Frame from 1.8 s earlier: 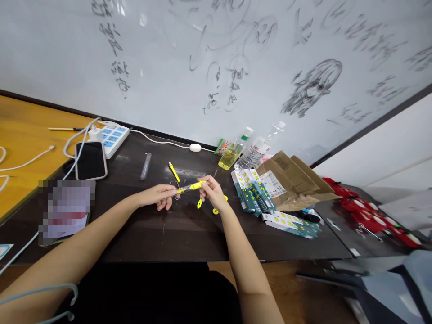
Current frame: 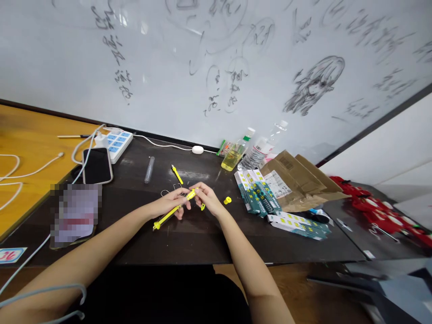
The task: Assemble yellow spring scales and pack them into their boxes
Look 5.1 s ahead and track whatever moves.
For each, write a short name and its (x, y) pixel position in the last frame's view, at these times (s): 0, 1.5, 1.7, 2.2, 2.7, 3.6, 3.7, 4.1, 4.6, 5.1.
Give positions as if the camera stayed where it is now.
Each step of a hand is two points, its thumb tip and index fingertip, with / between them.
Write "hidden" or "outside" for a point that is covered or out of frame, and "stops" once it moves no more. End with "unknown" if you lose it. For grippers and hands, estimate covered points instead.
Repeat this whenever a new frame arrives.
yellow spring scale: (174, 210) (169, 197) (170, 198) (171, 197) (173, 196) (175, 194) (173, 199) stops
metal wire hanging loop: hidden (180, 199) (181, 196) (180, 196) (181, 196) (181, 198) (181, 198) (184, 193) (187, 187) (182, 194)
left hand: (190, 198)/(192, 194) (179, 184)/(180, 178) (182, 187)/(183, 181) (180, 187)/(183, 181) (180, 189)/(184, 183) (180, 190)/(182, 184) (180, 187)/(183, 183) (181, 181)/(181, 184) (182, 182)/(180, 189) (182, 185)/(179, 190)
right hand: (197, 188)/(192, 188) (186, 191)/(188, 189) (185, 190)/(187, 190) (186, 188)/(185, 189) (186, 188)/(184, 188) (185, 188)/(184, 190) (185, 187)/(184, 188) (192, 185)/(191, 184) (189, 186)/(188, 186) (187, 188)/(186, 188)

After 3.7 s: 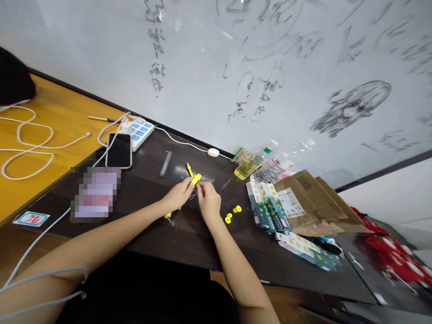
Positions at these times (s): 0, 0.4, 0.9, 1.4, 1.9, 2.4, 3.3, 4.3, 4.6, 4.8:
metal wire hanging loop: (193, 196) (196, 192) (201, 187) (195, 193) (197, 192) (199, 191) (202, 185) (200, 189) (200, 190) (204, 186)
left hand: (194, 186)/(197, 181) (197, 180)/(196, 183) (198, 181)/(195, 188) (197, 184)/(193, 188) (196, 187)/(193, 191) (197, 185)/(193, 190) (197, 179)/(195, 189) (197, 183)/(193, 191) (197, 179)/(195, 191) (197, 177)/(193, 192)

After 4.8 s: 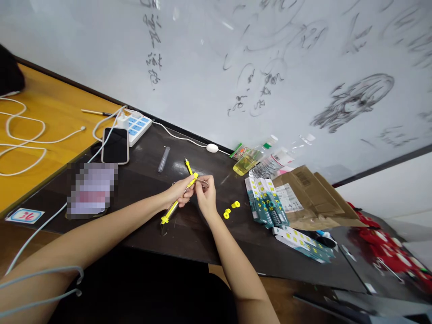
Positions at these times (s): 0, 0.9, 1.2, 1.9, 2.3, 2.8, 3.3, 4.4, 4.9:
yellow spring scale: (180, 198) (178, 199) (177, 200) (176, 202) (180, 202) (180, 203) (183, 200) (216, 188) (219, 185)
metal wire hanging loop: (203, 182) (202, 182) (202, 182) (203, 174) hidden hidden hidden (235, 166) (241, 166)
left hand: (196, 173)/(192, 188) (195, 177)/(189, 192) (194, 178)/(185, 192) (190, 175)/(184, 194) (196, 182)/(194, 195) (198, 185)/(195, 197) (200, 184)/(197, 195) (206, 204)/(209, 204) (205, 206)/(205, 188)
right hand: (199, 183)/(198, 184) (197, 187)/(200, 190) (196, 187)/(199, 191) (202, 180)/(199, 190) (202, 180)/(204, 184) (200, 184)/(201, 180) (198, 189)/(201, 178) (232, 170)/(226, 169) (238, 170)/(231, 169)

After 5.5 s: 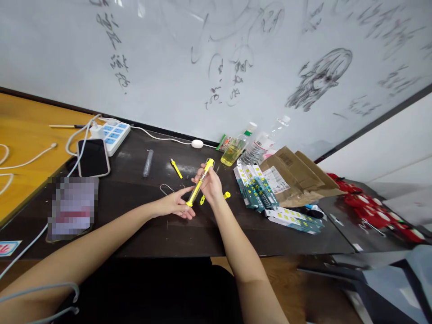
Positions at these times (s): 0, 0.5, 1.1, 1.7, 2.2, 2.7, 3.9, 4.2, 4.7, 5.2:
yellow spring scale: (200, 183) (199, 187) (193, 188) (184, 186) (179, 186) (179, 187) (186, 198) (187, 197) (173, 181) (167, 176)
long teal and white box: (294, 219) (294, 219) (294, 219) (294, 219) (294, 219) (294, 219) (293, 222) (292, 236) (195, 197) (195, 207)
metal wire hanging loop: (215, 160) (207, 161) (203, 163) hidden hidden hidden hidden hidden hidden hidden
left hand: (193, 208)/(193, 188) (193, 215)/(195, 195) (193, 204)/(196, 203) (190, 188)/(187, 191) (185, 182)/(185, 174) (185, 185)/(186, 177) (190, 202)/(189, 198) (191, 201)/(190, 197) (175, 185)/(179, 181) (173, 176)/(173, 171)
right hand: (213, 164)/(206, 165) (209, 165)/(203, 166) (200, 169)/(193, 170) (195, 173)/(189, 169) (189, 177)/(189, 170) (244, 197)/(242, 186) (287, 224)/(282, 215) (280, 220)/(282, 217) (191, 173)/(184, 175) (181, 182)/(183, 175)

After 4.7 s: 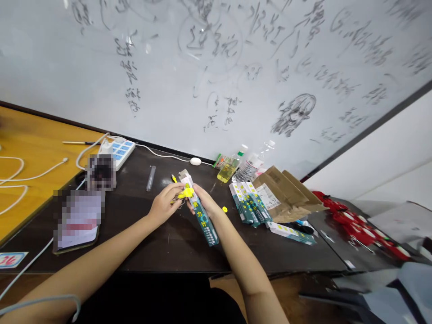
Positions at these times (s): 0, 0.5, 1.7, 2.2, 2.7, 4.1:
yellow spring scale: (178, 195) (172, 191) (175, 192) (176, 193) (171, 189) (172, 199)
long teal and white box: (200, 210) (200, 218) (202, 229) (197, 231) (204, 208) (210, 225)
left hand: (180, 199)/(184, 195) (178, 190)/(178, 187) (184, 196)/(181, 194) (180, 194)/(180, 192) (178, 191)/(176, 186) (192, 193)/(186, 195)
right hand: (194, 188)/(188, 190) (185, 197)/(186, 190) (186, 200)/(182, 188) (180, 206)/(185, 195) (187, 202)/(192, 186) (188, 211)/(180, 198)

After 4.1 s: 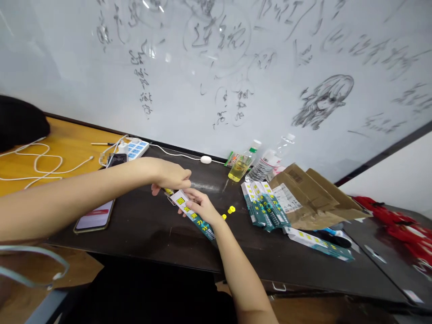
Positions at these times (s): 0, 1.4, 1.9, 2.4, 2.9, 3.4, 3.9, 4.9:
yellow spring scale: (169, 192) (176, 179) (177, 181) (188, 183) (190, 181) (183, 183) (181, 174) (164, 161)
left hand: (189, 187)/(183, 188) (165, 168)/(160, 168) (172, 168)/(164, 170) (187, 182)/(181, 181) (176, 176)/(182, 172) (179, 171)/(177, 174) (179, 140)/(176, 139) (159, 133)/(154, 135)
right hand: (185, 205)/(179, 191) (193, 200)/(184, 189) (192, 202)/(182, 193) (193, 198)/(187, 187) (196, 195)/(188, 185) (194, 200)/(182, 190) (193, 198)/(182, 188) (188, 205)/(180, 193)

